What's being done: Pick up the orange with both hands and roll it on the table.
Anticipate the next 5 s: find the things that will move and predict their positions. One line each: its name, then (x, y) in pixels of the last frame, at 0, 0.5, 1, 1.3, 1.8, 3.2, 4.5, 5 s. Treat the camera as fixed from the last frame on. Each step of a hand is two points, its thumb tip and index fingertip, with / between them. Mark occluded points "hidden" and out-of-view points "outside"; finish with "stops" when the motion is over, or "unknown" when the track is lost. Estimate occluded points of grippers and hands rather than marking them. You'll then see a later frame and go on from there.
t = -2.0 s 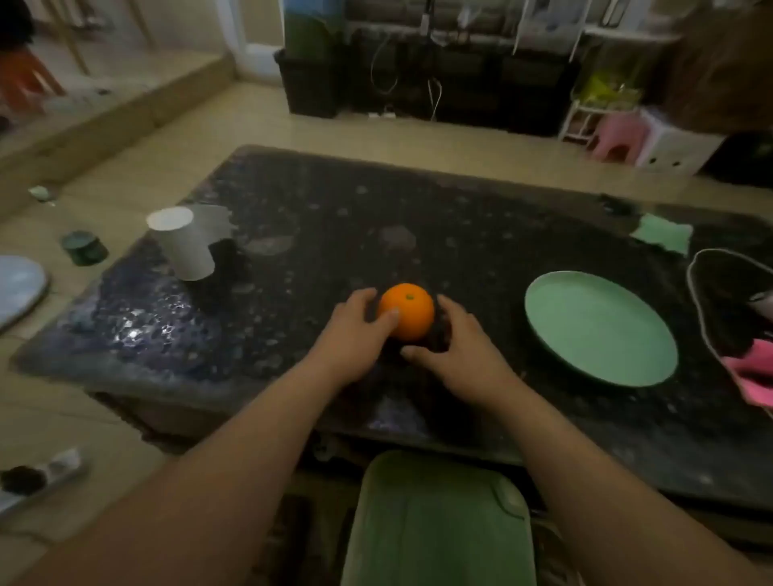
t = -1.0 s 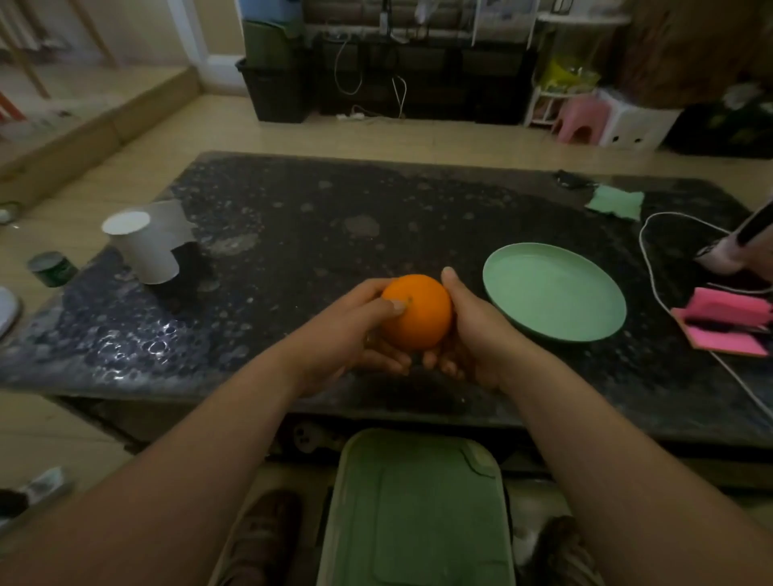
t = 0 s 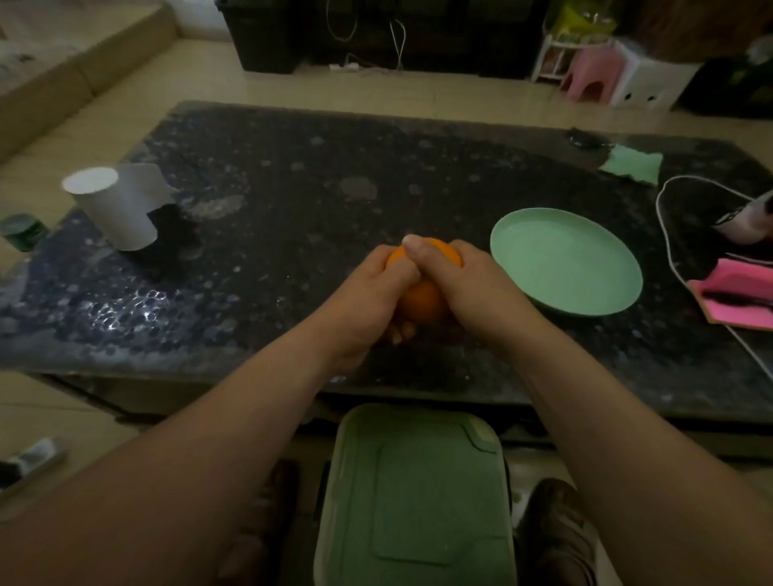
orange: (425, 278) (429, 291) (540, 305) (624, 315) (512, 299) (435, 258) (422, 274) (431, 271)
left hand: (419, 265)/(420, 267) (420, 273)/(431, 278) (427, 285)/(443, 288) (430, 295)/(445, 286) (479, 286)/(484, 277) (417, 254)/(422, 223) (405, 275)/(417, 281) (408, 280)/(422, 296)
right hand: (410, 236)/(425, 265) (416, 249)/(432, 279) (411, 251)/(426, 266) (506, 268)/(529, 242) (491, 303)/(511, 260) (439, 224)/(438, 229) (418, 246)/(432, 236) (425, 252)/(441, 238)

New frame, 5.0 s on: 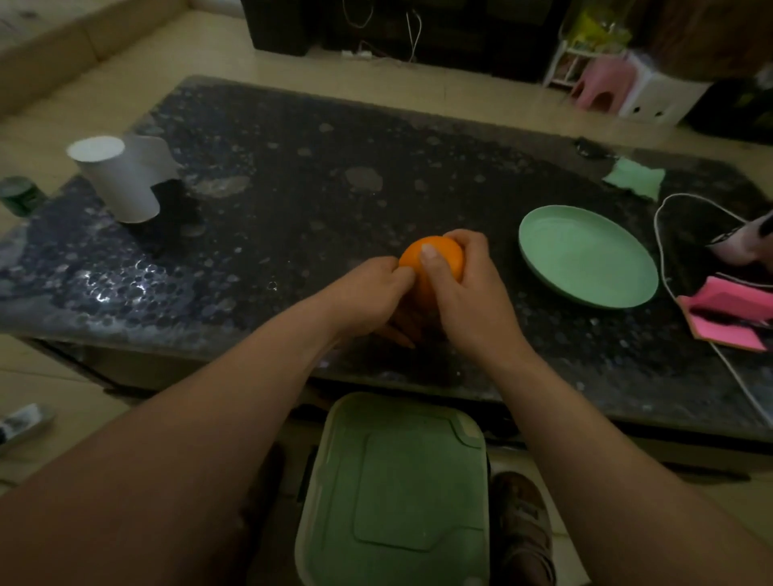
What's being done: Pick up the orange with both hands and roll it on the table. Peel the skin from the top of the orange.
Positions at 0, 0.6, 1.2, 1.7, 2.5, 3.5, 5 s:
orange: (431, 267) (438, 269) (441, 265) (439, 266) (462, 258) (453, 289) (484, 280)
left hand: (409, 275)/(421, 291) (404, 273)/(417, 288) (415, 278)/(422, 292) (417, 282)/(429, 309) (436, 252)/(426, 281) (422, 288)/(415, 296) (417, 276)/(421, 293)
right hand: (428, 248)/(444, 235) (447, 242)/(455, 237) (444, 249)/(461, 229) (438, 256)/(457, 228) (492, 230)/(486, 226) (469, 259)/(464, 259) (515, 255)/(479, 277)

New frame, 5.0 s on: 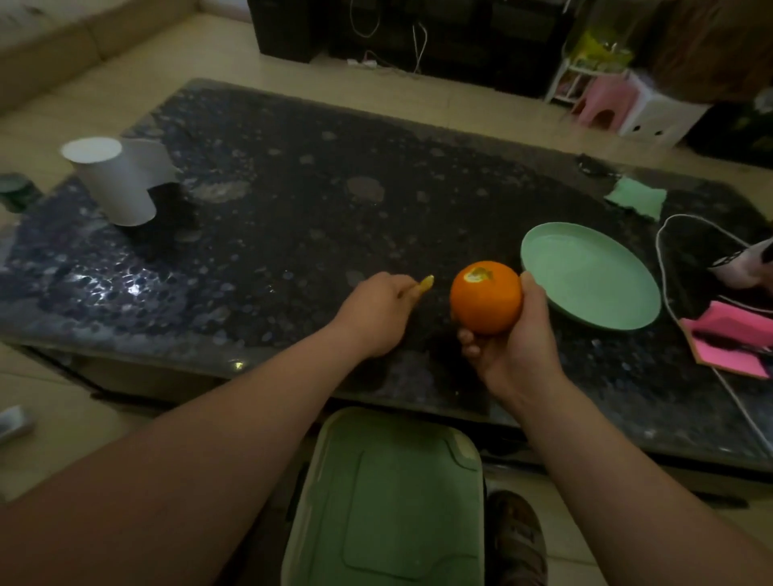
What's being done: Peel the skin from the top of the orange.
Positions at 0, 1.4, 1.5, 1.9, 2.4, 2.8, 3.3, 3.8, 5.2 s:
orange: (487, 297) (403, 280) (406, 282) (400, 290) (395, 287) (406, 282) (392, 272) (393, 301) (390, 275)
pale orange peel piece: hidden hidden hidden hidden hidden hidden (429, 283) hidden (438, 339)
left hand: (417, 291)/(421, 308) (423, 322)/(409, 245) (428, 318)/(414, 238) (431, 262)/(413, 260) (420, 254)/(407, 259) (431, 256)/(414, 253) (417, 237)/(405, 236) (432, 264)/(416, 263) (409, 241)/(406, 240)
right hand: (519, 273)/(481, 294) (430, 282)/(431, 292) (437, 285)/(435, 293) (420, 306)/(424, 314) (424, 301)/(425, 310) (431, 289)/(431, 312) (433, 277)/(422, 299) (419, 290)/(429, 308) (418, 271)/(418, 304)

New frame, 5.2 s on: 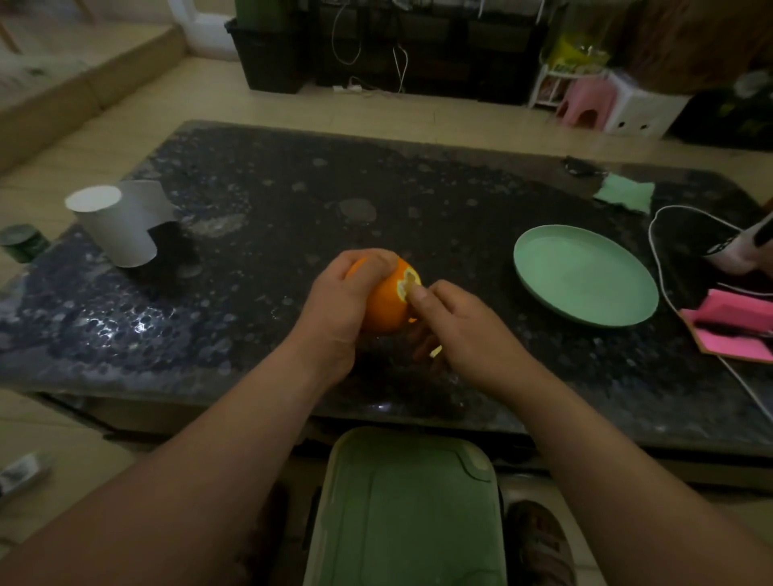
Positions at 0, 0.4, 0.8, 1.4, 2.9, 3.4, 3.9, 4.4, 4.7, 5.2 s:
orange: (383, 294) (396, 298) (389, 289) (386, 300) (389, 307) (376, 301) (345, 288) (380, 292) (387, 292) (388, 298)
pale orange peel piece: hidden hidden hidden hidden hidden (416, 286) (453, 302) (403, 361) stops
left hand: (397, 260)/(396, 259) (411, 270)/(400, 261) (396, 246)/(395, 260) (408, 267)/(399, 269) (419, 266)/(408, 276) (371, 251)/(387, 278) (326, 247)/(351, 273) (359, 249)/(379, 269) (370, 262)/(394, 275) (392, 265)/(394, 260)
right hand: (409, 288)/(413, 319) (420, 304)/(427, 332) (434, 301)/(427, 325) (414, 302)/(426, 326) (415, 302)/(425, 329) (424, 289)/(420, 309) (469, 302)/(455, 308) (416, 284)/(408, 293) (421, 283)/(424, 284) (409, 301)/(416, 318)

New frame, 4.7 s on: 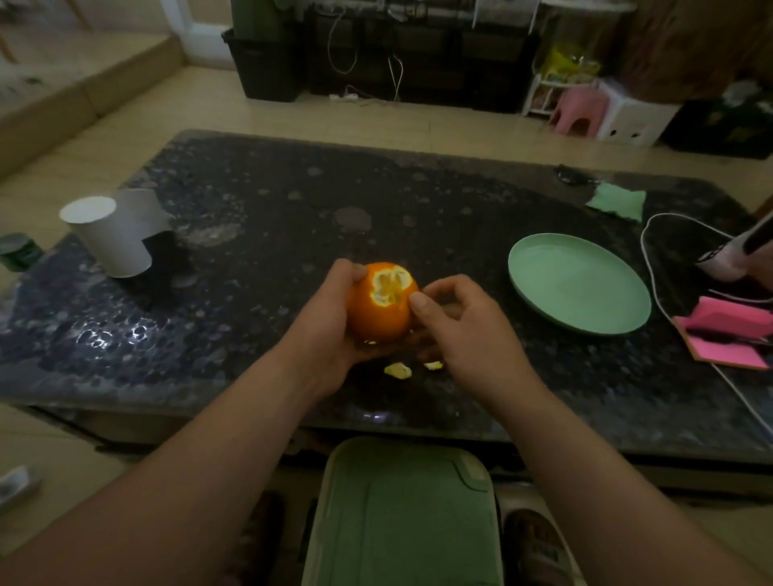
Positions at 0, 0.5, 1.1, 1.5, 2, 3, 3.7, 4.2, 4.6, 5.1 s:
orange: (382, 302) (383, 308) (381, 301) (388, 309) (393, 299) (383, 301) (354, 309) (366, 315) (377, 328) (382, 320)
small orange peel piece: hidden hidden hidden hidden hidden hidden (419, 297) (417, 356) stops
left hand: (365, 272)/(390, 285) (387, 276)/(389, 270) (382, 268)/(384, 263) (398, 274)/(389, 270) (398, 251)/(397, 261) (384, 251)/(385, 267) (337, 270)/(378, 296) (352, 275)/(373, 296) (373, 282)/(386, 305) (379, 273)/(386, 293)
right hand: (416, 294)/(418, 294) (404, 312)/(411, 329) (413, 296)/(410, 327) (414, 318)/(409, 339) (429, 293)/(423, 325) (418, 305)/(417, 330) (422, 304)/(425, 325) (416, 318)/(415, 310) (410, 319)/(404, 312) (416, 308)/(406, 308)

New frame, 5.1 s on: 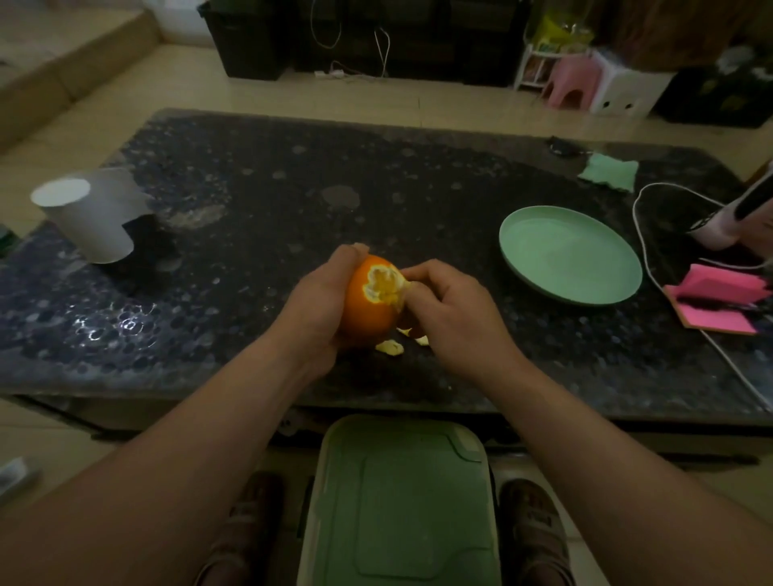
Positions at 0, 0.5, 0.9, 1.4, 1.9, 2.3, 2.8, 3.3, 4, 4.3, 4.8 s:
orange: (371, 296) (379, 299) (376, 291) (378, 291) (377, 302) (351, 273) (370, 283) (377, 287) (370, 280) (377, 283) (377, 284)
orange peel piece: hidden hidden hidden hidden (410, 287) (440, 274) hidden hidden hidden hidden hidden
left hand: (366, 247)/(375, 269) (382, 246)/(387, 264) (370, 242)/(377, 260) (377, 247)/(384, 255) (391, 255)/(397, 280) (332, 227)/(362, 252) (357, 247)/(372, 261) (389, 255)/(383, 253) (377, 241)/(372, 240) (388, 251)/(376, 241) (392, 252)/(374, 243)
right hand: (405, 282)/(395, 282) (397, 292)/(393, 292) (411, 288)/(395, 290) (404, 300)/(401, 330) (414, 289)/(430, 316) (442, 273)/(423, 291) (391, 281)/(402, 292) (399, 298)/(405, 304) (394, 286)/(388, 278) (398, 291)/(396, 287) (400, 291)/(390, 284)

